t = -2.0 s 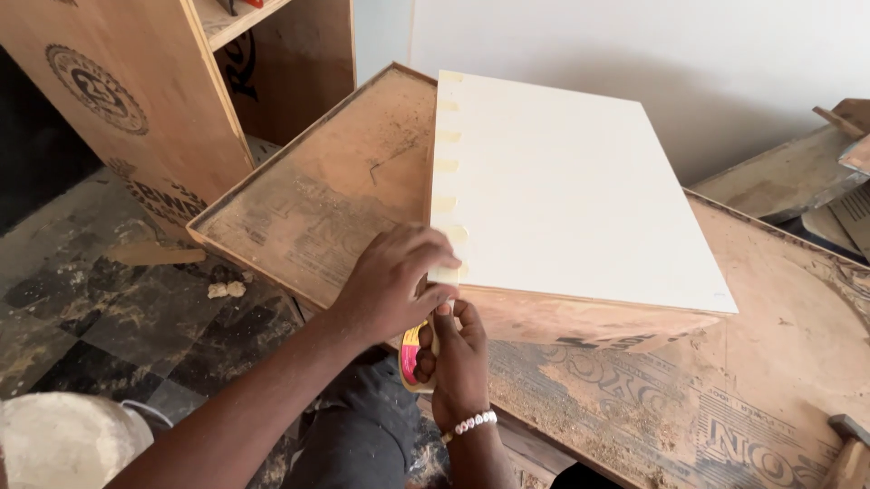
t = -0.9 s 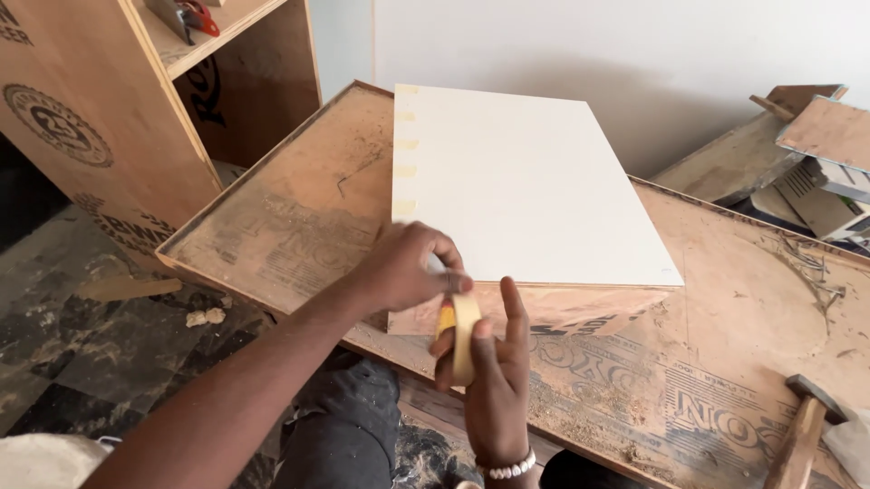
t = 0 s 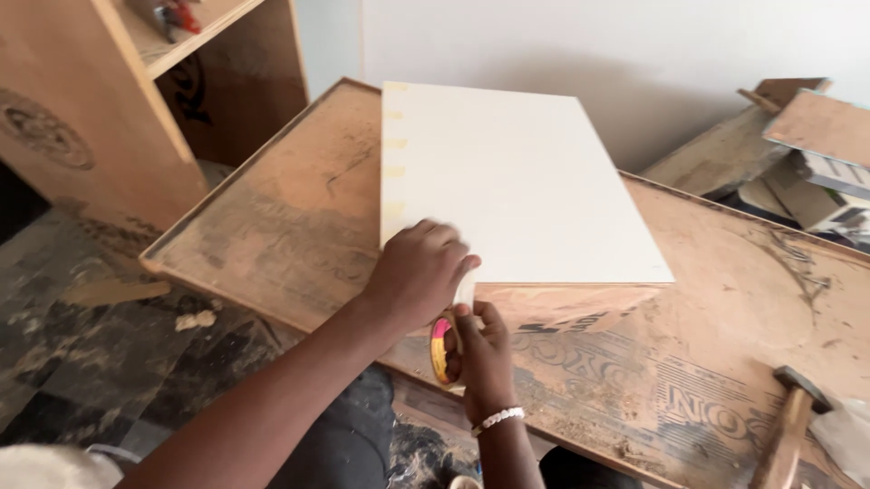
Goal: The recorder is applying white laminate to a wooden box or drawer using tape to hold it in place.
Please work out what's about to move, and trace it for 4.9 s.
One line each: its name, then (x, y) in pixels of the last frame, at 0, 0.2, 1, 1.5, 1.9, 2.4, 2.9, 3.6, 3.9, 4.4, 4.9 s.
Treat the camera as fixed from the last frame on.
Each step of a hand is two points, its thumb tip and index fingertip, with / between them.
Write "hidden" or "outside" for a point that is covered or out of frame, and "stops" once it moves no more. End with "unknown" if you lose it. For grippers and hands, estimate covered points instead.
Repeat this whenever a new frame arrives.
masking tape roll with pink and yellow core: (447, 349) (449, 351) (499, 359) (511, 342) (505, 347) (499, 342) (560, 345) (561, 342) (548, 346) (540, 357) (599, 368)
left hand: (472, 265)/(462, 250) (478, 300)/(468, 256) (505, 291)/(476, 266) (540, 265)/(517, 268) (533, 252)/(505, 211) (528, 295)/(524, 251) (536, 300)/(532, 241) (591, 265)/(565, 265) (582, 258)/(544, 213) (578, 291)/(561, 257) (562, 295)/(567, 251)
right hand: (464, 306)/(455, 311) (463, 305)/(455, 308) (507, 353)/(553, 306) (543, 318)/(541, 302) (524, 306)/(516, 311) (513, 297)/(505, 308) (553, 338)/(554, 331) (600, 316)/(594, 304) (573, 305)/(564, 307) (560, 299)/(550, 310) (585, 353)/(587, 350)

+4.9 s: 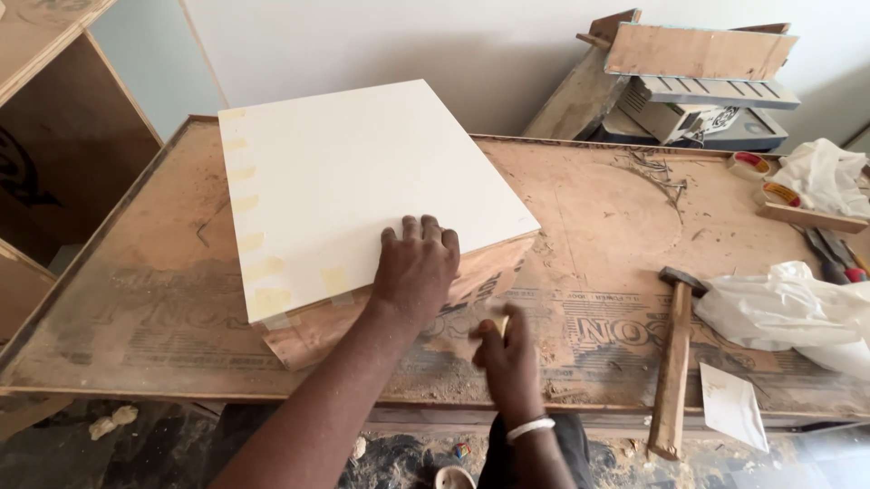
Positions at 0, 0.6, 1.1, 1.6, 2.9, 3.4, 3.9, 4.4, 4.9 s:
masking tape roll with pink and yellow core: (500, 330) (504, 309) (497, 291) (489, 314) (486, 341) (547, 268) (521, 327) (505, 329) (503, 335)
left hand: (447, 274)/(438, 232) (456, 214)/(427, 210) (500, 230)/(480, 232) (495, 222)/(454, 198) (504, 256)/(483, 228) (509, 272)/(480, 240) (503, 266)/(481, 263) (514, 255)/(495, 258) (513, 244)/(484, 223)
right hand: (484, 320)/(487, 316) (508, 298)/(547, 252) (519, 264)/(515, 241) (499, 265)/(494, 270) (480, 312)/(482, 318) (519, 262)/(543, 254) (513, 338)/(566, 278) (539, 300)/(537, 281) (529, 297)/(522, 294)

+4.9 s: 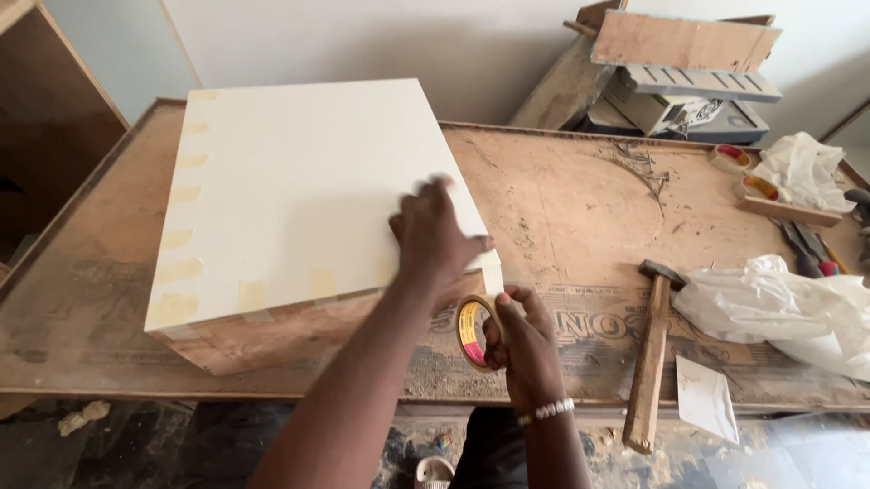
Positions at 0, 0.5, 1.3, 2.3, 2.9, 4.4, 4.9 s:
wooden box with white laminate top: (315, 209) (315, 209) (315, 209) (286, 202) (298, 220) (312, 214) (314, 213)
masking tape roll with pink and yellow core: (477, 333) (488, 345) (511, 346) (512, 242) (499, 322) (297, 350) (568, 331)
left hand: (489, 241)/(460, 220) (517, 287)/(484, 247) (500, 295)/(485, 252) (184, 319)/(132, 315) (162, 301)/(136, 287) (190, 217)/(164, 179) (488, 298)/(471, 253)
right hand: (503, 295)/(497, 292) (494, 295)/(487, 302) (476, 336)/(479, 330) (481, 247)/(490, 234) (488, 279)/(492, 276) (303, 295)/(300, 306) (495, 328)/(527, 297)

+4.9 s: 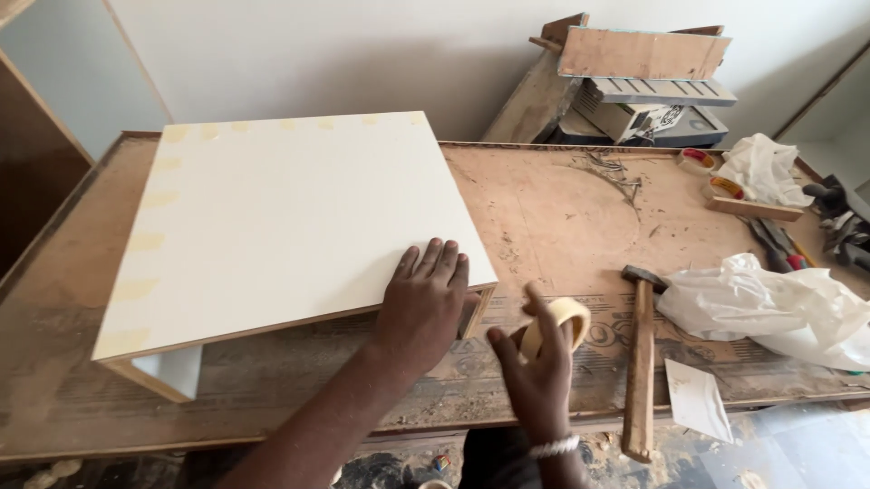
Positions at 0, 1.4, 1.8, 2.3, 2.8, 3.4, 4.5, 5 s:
wooden box with white laminate top: (299, 228) (309, 223) (304, 226) (329, 212) (352, 214) (330, 207) (306, 235) (306, 235)
masking tape roll with pink and yellow core: (557, 330) (512, 270) (511, 270) (522, 257) (530, 264) (506, 305) (504, 308) (412, 420)
left hand: (478, 303)/(458, 259) (157, 341)/(127, 337) (157, 357)/(116, 348) (197, 327)/(128, 326) (434, 288)/(426, 231) (521, 246)/(478, 259) (479, 303)/(468, 261) (387, 453)/(363, 388)
right hand: (487, 332)/(516, 300) (468, 261)/(486, 258) (474, 260)/(484, 259) (479, 250)/(494, 251) (503, 251)/(509, 262) (476, 306)/(485, 293) (475, 307)/(484, 294) (413, 450)/(454, 360)

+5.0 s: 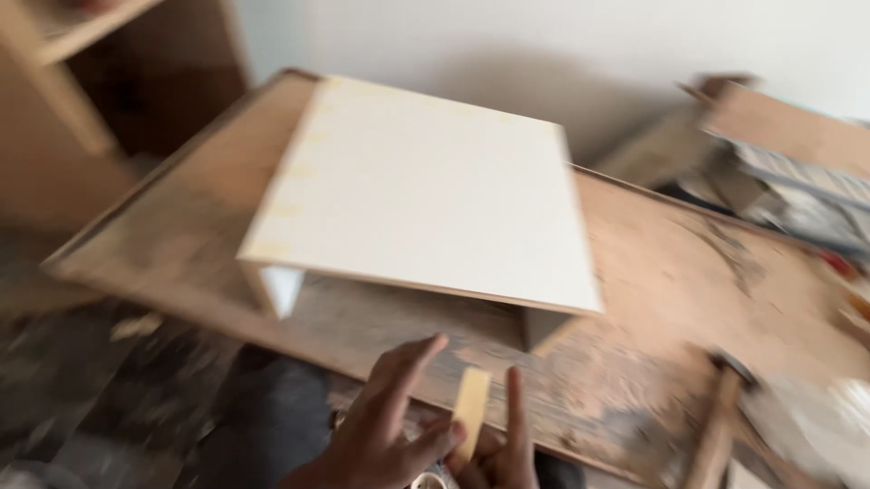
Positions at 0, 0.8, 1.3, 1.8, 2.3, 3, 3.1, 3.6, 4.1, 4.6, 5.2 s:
masking tape roll with pink and yellow core: (470, 413) (356, 428) (257, 412) (245, 346) (262, 341) (293, 373) (325, 359) (324, 337) (330, 348) (363, 345) (403, 340)
left hand: (460, 430)/(456, 363) (308, 452)/(302, 441) (251, 356)/(251, 359) (299, 245)/(279, 239) (292, 288)/(292, 229) (295, 257)/(313, 228) (302, 272)/(314, 233) (349, 272)/(337, 263) (360, 248)/(341, 221) (351, 280)/(363, 232) (345, 259)/(361, 234)
right hand: (465, 440)/(525, 375) (331, 482)/(375, 377) (248, 416)/(298, 332) (279, 295)/(269, 303) (283, 287)/(279, 293) (295, 341)/(300, 340) (319, 349)/(342, 322) (331, 315)/(369, 286) (346, 294)/(347, 301) (343, 290)/(346, 286) (377, 340)/(384, 330)

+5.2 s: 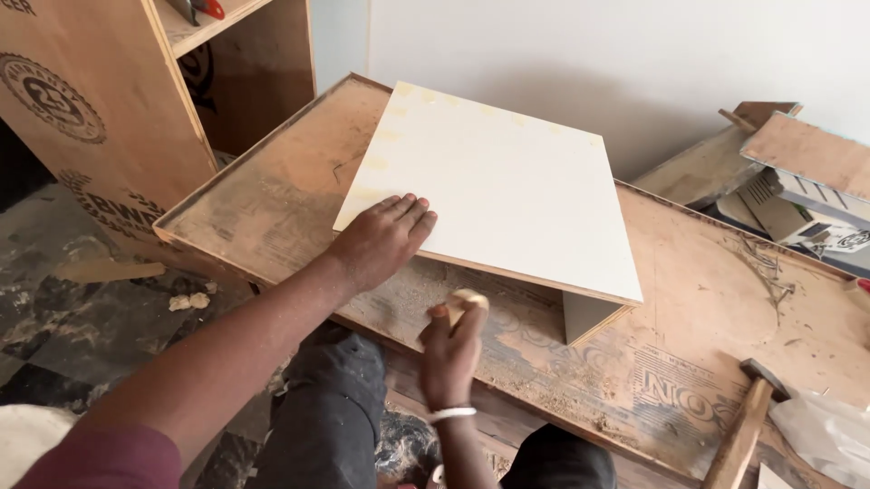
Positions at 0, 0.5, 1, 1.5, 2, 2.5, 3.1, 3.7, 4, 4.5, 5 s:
masking tape roll with pink and yellow core: (462, 308) (465, 295) (449, 303) (471, 311) (497, 321) (500, 329) (486, 336) (518, 318) (558, 334) (558, 336) (538, 360)
left hand: (414, 231)/(429, 210) (483, 246)/(469, 243) (489, 251)/(479, 229) (478, 259)/(487, 227) (502, 274)/(503, 247) (537, 266)/(519, 258) (514, 276)/(545, 240) (521, 270)/(538, 245) (549, 292)/(550, 258) (591, 275)/(575, 269) (593, 302)/(577, 272)
right hand: (439, 307)/(445, 299) (471, 287)/(504, 263) (468, 278)/(459, 284) (462, 285)/(458, 292) (502, 314)/(553, 282) (526, 306)/(533, 298) (508, 295)/(503, 293) (507, 319)/(503, 322) (549, 339)/(574, 311) (593, 326)/(596, 312) (571, 329)/(563, 328)

